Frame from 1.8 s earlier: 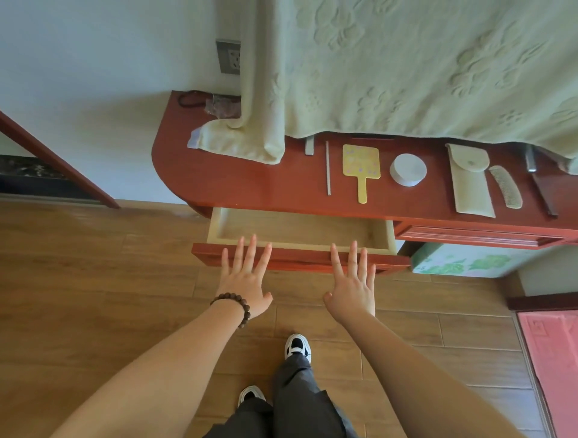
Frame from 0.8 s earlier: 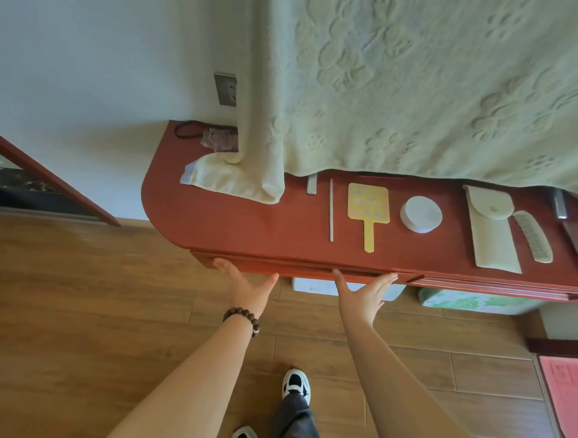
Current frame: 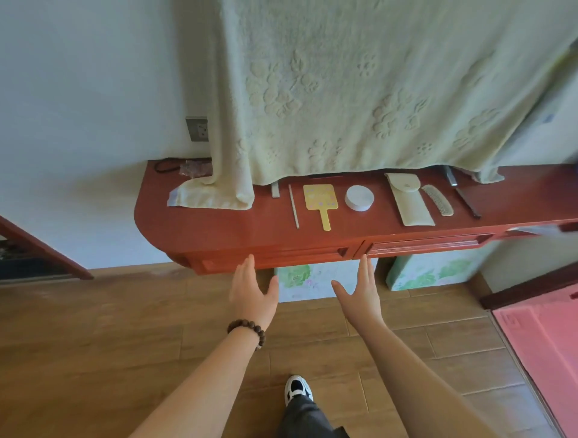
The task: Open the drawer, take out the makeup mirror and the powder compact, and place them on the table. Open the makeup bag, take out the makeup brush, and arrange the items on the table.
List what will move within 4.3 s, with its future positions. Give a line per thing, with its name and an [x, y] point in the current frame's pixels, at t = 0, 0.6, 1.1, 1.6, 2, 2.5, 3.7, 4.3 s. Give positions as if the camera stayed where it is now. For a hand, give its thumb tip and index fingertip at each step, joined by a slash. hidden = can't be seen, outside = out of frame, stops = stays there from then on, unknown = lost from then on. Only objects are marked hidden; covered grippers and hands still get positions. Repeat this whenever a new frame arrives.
dark makeup pen: [468, 203] [468, 203] [468, 203] [468, 203] [468, 203] [483, 181] [500, 186] [473, 191]
short dark pen cap: hidden hidden hidden hidden hidden hidden [523, 128] [489, 179]
left hand: [272, 273]/[248, 254] [394, 272]/[370, 243] [493, 247]/[467, 226] [470, 210]/[448, 195] [459, 196]/[441, 182] [480, 173]/[472, 177] [507, 187]/[503, 187] [482, 199]/[465, 191]
right hand: [333, 277]/[363, 252] [449, 286]/[478, 266] [531, 253]/[544, 235] [502, 220]/[507, 206] [469, 210]/[480, 204] [487, 189]/[492, 190] [526, 127]/[518, 123] [489, 184]/[482, 174]

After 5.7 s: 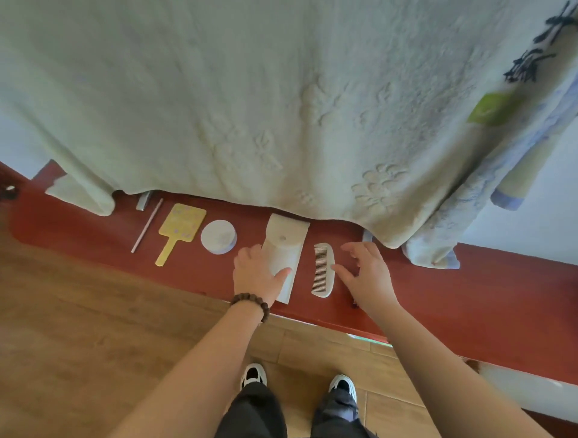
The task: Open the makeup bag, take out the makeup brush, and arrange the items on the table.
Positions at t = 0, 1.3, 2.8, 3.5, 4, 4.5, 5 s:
cream makeup brush pouch: [283, 255] [230, 272] [219, 260] [223, 280] [223, 276] [223, 273] [232, 278]
makeup brush in clear sleeve: hidden hidden [159, 219] [233, 232] [268, 269] [268, 273] [196, 298]
left hand: [288, 267]/[260, 248] [234, 264]/[240, 235] [216, 265]/[213, 244] [220, 283]/[215, 267] [221, 283]/[216, 263] [224, 281]/[219, 261] [232, 285]/[230, 265]
right hand: [333, 265]/[341, 248] [264, 230]/[256, 227] [266, 176]/[271, 180] [288, 218]/[290, 218] [293, 261]/[304, 264] [293, 257]/[307, 253] [256, 236]/[261, 237]

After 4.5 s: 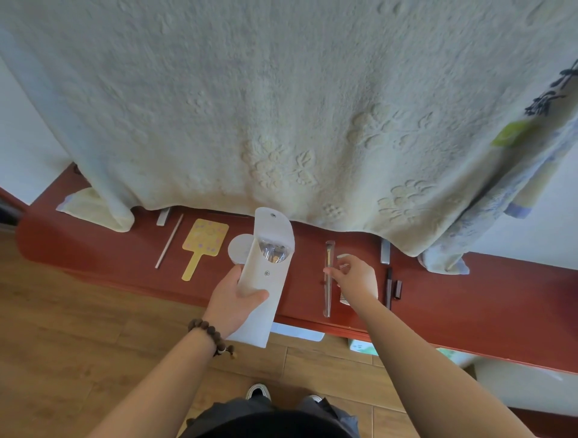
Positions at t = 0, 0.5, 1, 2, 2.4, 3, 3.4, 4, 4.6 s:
cream makeup brush pouch: [263, 284] [275, 294] [267, 302] [240, 293] [249, 287] [258, 272] [254, 255] [256, 258] [260, 266]
makeup brush in clear sleeve: hidden hidden [302, 245] [311, 273] stops
left hand: [268, 291]/[259, 272] [281, 294]/[277, 274] [275, 304]/[273, 280] [252, 305]/[244, 285] [259, 300]/[254, 277] [282, 267]/[275, 242] [283, 239]/[276, 221] [280, 243]/[276, 228] [282, 257]/[277, 243]
right hand: [324, 267]/[335, 263] [300, 247]/[307, 247] [293, 257]/[299, 257] [312, 267]/[315, 262] [317, 224]/[321, 224] [292, 215]/[286, 209] [293, 210]/[284, 205] [291, 223]/[277, 215] [296, 254]/[276, 238]

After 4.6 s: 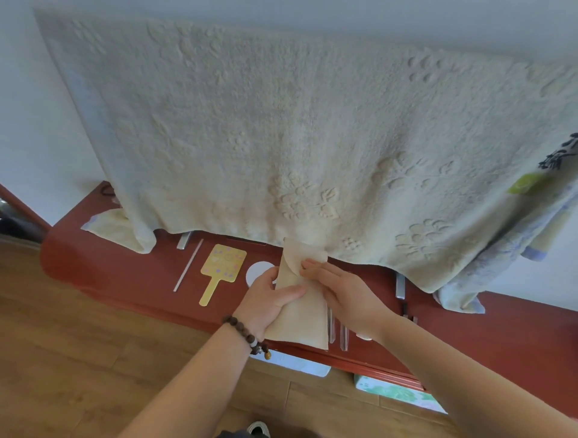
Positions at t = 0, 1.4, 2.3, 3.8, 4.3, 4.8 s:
round white powder compact: [259, 274] [259, 274] [242, 270] [242, 272] [257, 276] [258, 271]
left hand: [307, 288]/[301, 274] [269, 309]/[264, 287] [201, 283]/[204, 263] [250, 297]/[243, 268] [259, 298]/[253, 268] [234, 277]/[232, 263]
right hand: [319, 286]/[301, 269] [282, 328]/[291, 292] [246, 288]/[260, 256] [259, 234]/[260, 249] [269, 241]/[270, 251] [280, 241]/[284, 242]

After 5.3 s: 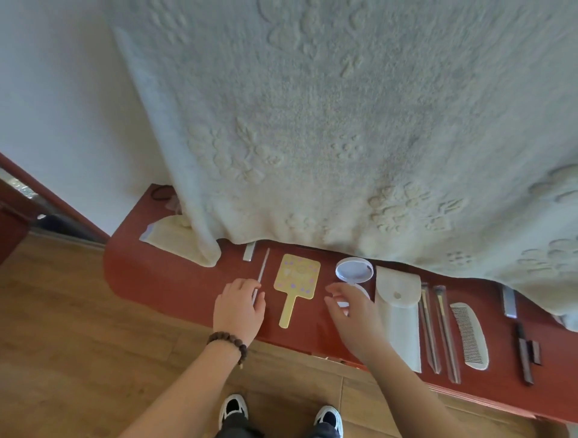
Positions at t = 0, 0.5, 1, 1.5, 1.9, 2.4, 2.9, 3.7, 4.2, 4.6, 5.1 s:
thin silver makeup pencil: [261, 275] [259, 269] [246, 284] [233, 283] [239, 288] [229, 285] [253, 279] [259, 276] [266, 280] stops
small silver pencil cap: hidden hidden hidden hidden hidden [287, 241] [280, 272] [268, 278] stops
left hand: [261, 290]/[260, 285] [260, 282]/[252, 269] [241, 288]/[244, 286] [234, 281]/[243, 285] [239, 287]/[244, 290] [232, 281]/[233, 286] [252, 286]/[250, 277] [254, 285]/[250, 275] [264, 317]/[259, 278] [272, 312]/[265, 278] [286, 318]/[285, 278]
right hand: [328, 296]/[324, 289] [276, 282]/[278, 275] [269, 269]/[276, 258] [247, 249]/[246, 231] [253, 256]/[252, 240] [280, 239]/[284, 226] [264, 280]/[277, 260] [260, 282]/[272, 254] [267, 306]/[290, 281] [269, 309]/[288, 283] [330, 305]/[367, 284]

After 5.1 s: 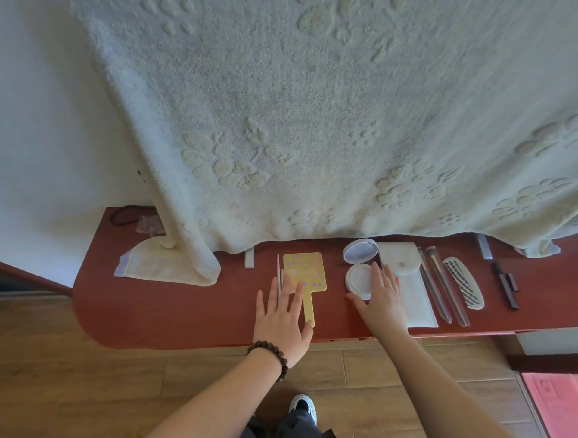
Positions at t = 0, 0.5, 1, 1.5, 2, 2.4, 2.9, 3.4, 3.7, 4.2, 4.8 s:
dark makeup pen: [505, 286] [505, 286] [505, 286] [505, 286] [505, 286] [505, 286] [505, 286] [505, 286] [505, 286] [501, 273] [457, 274]
short dark pen cap: [513, 283] [513, 283] [513, 283] [513, 283] [513, 283] [513, 283] [513, 283] [513, 283] [513, 283] [492, 281] [468, 278]
cream makeup brush pouch: [409, 284] [409, 284] [409, 284] [406, 282] [387, 281] [382, 284] stops
makeup brush in clear sleeve: [447, 285] [447, 285] [447, 285] [450, 274] [427, 271] [427, 283] stops
makeup brush in clear sleeve: [433, 285] [433, 285] [433, 285] [436, 274] [418, 272] [414, 276] stops
round white powder compact: [361, 277] [344, 277] stops
white comb: [464, 283] [464, 283] [464, 283] [464, 283] [464, 283] [464, 283] [463, 273] [443, 284] [442, 285] [452, 277] [452, 277]
left hand: [312, 315]/[301, 276] [307, 320]/[301, 282] [363, 314]/[355, 280] [432, 317]/[426, 284] [412, 315]/[406, 283] [426, 317]/[417, 287] [436, 319]/[423, 284] [443, 327]/[431, 291] [442, 326]/[428, 290] [473, 322]/[462, 284] [461, 317]/[454, 280]
right hand: [348, 290]/[375, 262] [325, 294]/[350, 268] [415, 303]/[434, 282] [445, 305]/[438, 276] [418, 306]/[415, 273] [434, 304]/[426, 272] [450, 287]/[443, 260] [447, 293]/[441, 263] [446, 293]/[440, 265] [497, 296]/[501, 272] [458, 295]/[453, 271]

